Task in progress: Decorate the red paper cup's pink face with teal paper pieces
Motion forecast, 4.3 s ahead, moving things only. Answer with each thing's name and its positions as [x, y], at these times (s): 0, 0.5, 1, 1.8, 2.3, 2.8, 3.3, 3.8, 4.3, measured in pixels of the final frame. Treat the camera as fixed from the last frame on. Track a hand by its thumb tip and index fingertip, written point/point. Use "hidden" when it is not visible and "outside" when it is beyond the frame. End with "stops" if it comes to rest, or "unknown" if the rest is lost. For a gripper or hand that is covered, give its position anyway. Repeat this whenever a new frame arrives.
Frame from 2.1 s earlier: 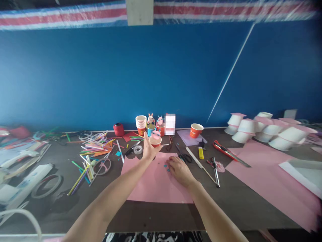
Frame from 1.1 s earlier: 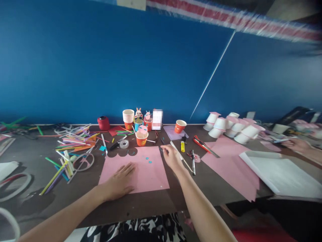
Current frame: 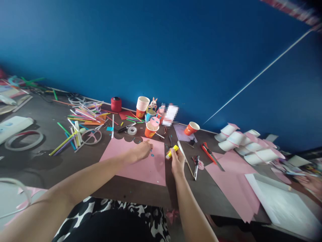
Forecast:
yellow glue tube: [173, 151] [171, 151] [170, 152] [170, 151] [170, 151] [169, 151] [156, 153] stops
small teal paper circle: [151, 149] [148, 151] [144, 153] hidden hidden hidden [144, 154] stops
left hand: [149, 150]/[151, 150] [149, 150]/[150, 151] [143, 152]/[145, 154] [152, 153]/[155, 154] [153, 155]/[156, 157] [148, 154]/[151, 156] [150, 176]/[152, 166] stops
right hand: [172, 149]/[170, 150] [171, 149]/[169, 151] [170, 149]/[169, 151] [170, 149]/[168, 152] [170, 149]/[168, 152] [169, 149]/[168, 151] [155, 155]/[154, 153] [153, 156]/[153, 154] [155, 153]/[154, 152]

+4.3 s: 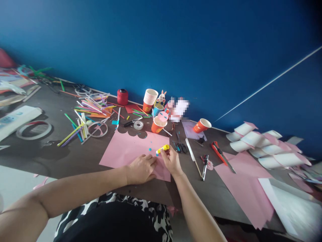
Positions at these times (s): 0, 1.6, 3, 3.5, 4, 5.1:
yellow glue tube: [163, 149] [197, 154] hidden [200, 158] stops
thin white tape roll: [98, 130] [98, 130] [98, 130] [98, 130] [99, 129] [122, 140]
left hand: [156, 176]/[157, 165] [156, 177]/[154, 164] [87, 142]/[85, 136] [86, 136]/[89, 129] [92, 135]/[96, 136] [117, 144]/[118, 145]
right hand: [162, 150]/[161, 149] [191, 153]/[195, 155] unknown

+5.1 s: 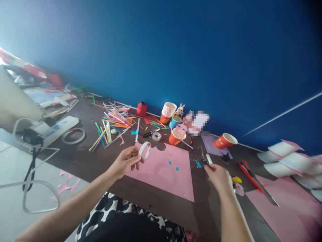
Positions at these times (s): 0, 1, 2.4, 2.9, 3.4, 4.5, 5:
thin white tape roll: [144, 151] [144, 154] [152, 160] [148, 154] [149, 155] [154, 163] [154, 162]
black-handled scissors: [205, 161] [163, 173] [165, 154] [159, 185] [162, 191] [165, 191] [165, 189]
left hand: [141, 155]/[141, 157] [140, 158]/[140, 157] [149, 162]/[147, 166] [145, 157]/[144, 162] [145, 158]/[145, 162] [148, 166]/[147, 170] [148, 165]/[147, 169]
right hand: [203, 165]/[204, 166] [164, 177]/[163, 176] [162, 156]/[161, 156] [164, 191]/[158, 194] [167, 195]/[161, 200] [169, 193]/[165, 200] [168, 191]/[164, 198]

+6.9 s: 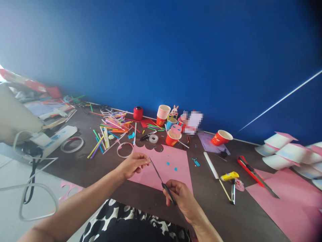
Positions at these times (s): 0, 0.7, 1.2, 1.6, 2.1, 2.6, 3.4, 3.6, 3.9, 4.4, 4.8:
black-handled scissors: [164, 185] [167, 183] [165, 180] [164, 179] [165, 178] [165, 178] [175, 182] [185, 182] [188, 182] stops
left hand: [150, 161]/[148, 163] [156, 160]/[153, 162] [158, 156]/[157, 157] [161, 156]/[161, 159] [162, 157]/[161, 160] [161, 157]/[160, 160] [166, 160]/[164, 163] [171, 163]/[167, 166] [170, 163]/[167, 165] [168, 162]/[167, 164] [167, 162]/[167, 164]
right hand: [161, 188]/[165, 193] [166, 186]/[167, 190] [164, 183]/[165, 187] [161, 183]/[164, 185] [163, 181]/[164, 186] [163, 183]/[165, 186] [173, 183]/[173, 188] [183, 185]/[183, 187] [188, 187]/[188, 187] stops

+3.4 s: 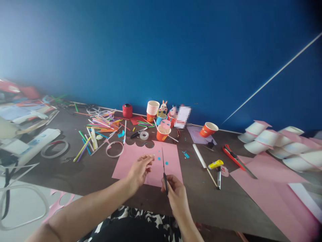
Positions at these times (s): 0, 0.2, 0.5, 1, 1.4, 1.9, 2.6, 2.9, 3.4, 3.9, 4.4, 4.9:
black-handled scissors: [165, 175] [175, 174] [178, 174] [178, 173] [179, 173] [178, 174] [178, 174] [184, 176] [183, 180] [182, 180] [198, 168] [197, 169]
small teal paper circle: [159, 159] [159, 159] [159, 159] [159, 159] [159, 159] [159, 159] [159, 159] [171, 156] [173, 158] [172, 160] hidden hidden
left hand: [155, 155]/[153, 158] [160, 158]/[157, 161] [160, 158]/[157, 160] [159, 157]/[158, 159] [158, 157]/[158, 159] [159, 158]/[159, 154] [160, 154]/[159, 155] [170, 157]/[173, 155] [173, 157]/[171, 158] [173, 158]/[169, 160] [165, 159]/[166, 162] [166, 162]/[164, 165]
right hand: [163, 177]/[163, 182] [173, 178]/[173, 179] [177, 179]/[178, 179] [177, 178]/[177, 179] [177, 178]/[177, 179] [177, 179]/[177, 179] [176, 179]/[177, 180] [186, 181]/[180, 182] [188, 183]/[179, 185] [188, 184]/[178, 188] [198, 174]/[201, 173] [197, 174]/[201, 174]

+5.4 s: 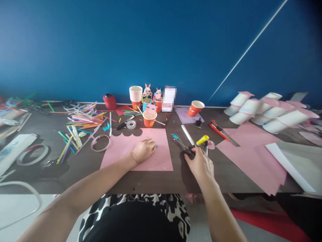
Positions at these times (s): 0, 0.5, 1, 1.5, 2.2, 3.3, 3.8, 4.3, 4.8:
small teal paper circle: [156, 147] [154, 141] [153, 139] [153, 140] [153, 140] [153, 141] stops
left hand: [154, 146]/[155, 149] [153, 142]/[154, 142] [150, 140]/[152, 141] [150, 140]/[152, 141] [151, 140]/[153, 141] [152, 139]/[152, 143] [150, 141]/[151, 143] stops
right hand: [187, 154]/[191, 150] [184, 149]/[184, 149] [154, 140]/[153, 139] [152, 141]/[154, 143] stops

